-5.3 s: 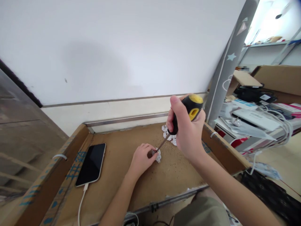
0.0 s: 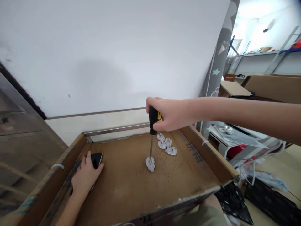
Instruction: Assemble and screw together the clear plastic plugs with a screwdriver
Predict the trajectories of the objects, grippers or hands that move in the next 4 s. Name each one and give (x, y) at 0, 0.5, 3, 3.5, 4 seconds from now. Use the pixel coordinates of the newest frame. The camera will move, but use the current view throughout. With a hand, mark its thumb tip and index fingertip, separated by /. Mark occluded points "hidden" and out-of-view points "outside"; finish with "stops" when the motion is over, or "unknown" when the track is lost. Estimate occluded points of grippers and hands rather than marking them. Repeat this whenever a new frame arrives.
clear plastic plug: (150, 164) (150, 166) (155, 156) stops
left hand: (100, 161)/(88, 153) (147, 162)/(147, 150) unknown
right hand: (156, 127)/(152, 115) (148, 125)/(146, 112) (153, 123)/(154, 109) (155, 127)/(144, 111) (153, 125)/(145, 108)

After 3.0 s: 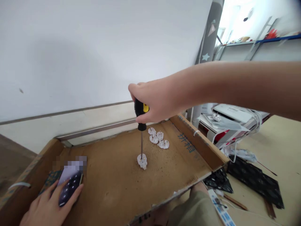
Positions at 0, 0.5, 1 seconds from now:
right hand: (138, 119)/(140, 101) (140, 125)/(126, 105) (137, 123)/(127, 102)

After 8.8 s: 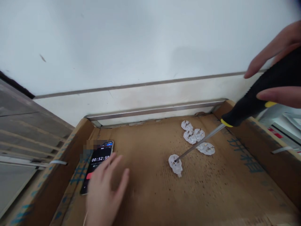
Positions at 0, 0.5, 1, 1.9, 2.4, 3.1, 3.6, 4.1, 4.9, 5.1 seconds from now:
black and yellow screwdriver: hidden hidden (218, 136) (224, 147) (217, 145) (224, 147) (226, 144) (229, 155) (226, 144) (229, 153)
left hand: (128, 173)/(123, 157) (185, 168)/(181, 159) (182, 171)/(179, 156) (180, 165)/(180, 158) (178, 165)/(179, 157) (180, 167)/(179, 156) (185, 175)/(180, 155) (179, 165)/(178, 158) (179, 165)/(180, 160) (180, 165)/(181, 160)

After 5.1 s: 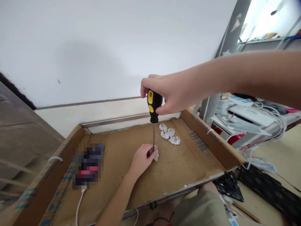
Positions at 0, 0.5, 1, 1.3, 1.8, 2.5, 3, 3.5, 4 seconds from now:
black and yellow screwdriver: (154, 116) (158, 114) (157, 116) (163, 115) (160, 116) (153, 115) (158, 114) (157, 118) (156, 117)
right hand: (154, 113)/(148, 98) (156, 108)/(157, 99) (149, 109)/(158, 92) (159, 110)/(167, 94) (160, 112)/(156, 96) (148, 110)/(148, 95) (155, 110)/(159, 95) (148, 112)/(157, 94) (156, 116)/(147, 99)

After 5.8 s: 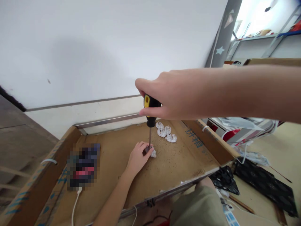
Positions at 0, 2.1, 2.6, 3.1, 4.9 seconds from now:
black and yellow screwdriver: (151, 119) (241, 186) (242, 192) (229, 155) (196, 96)
clear plastic plug: (152, 151) (145, 146) (141, 140) (139, 134) (139, 134)
clear plastic plug: (162, 133) (162, 133) (162, 133) (161, 141) (155, 144)
left hand: (152, 149)/(152, 147) (145, 142)/(146, 140) (151, 128)/(152, 125) (162, 141)/(165, 136) (157, 145)/(157, 141)
right hand: (146, 115)/(145, 99) (295, 214)/(263, 200) (256, 212)/(242, 198) (231, 141)/(219, 148) (214, 59)/(199, 79)

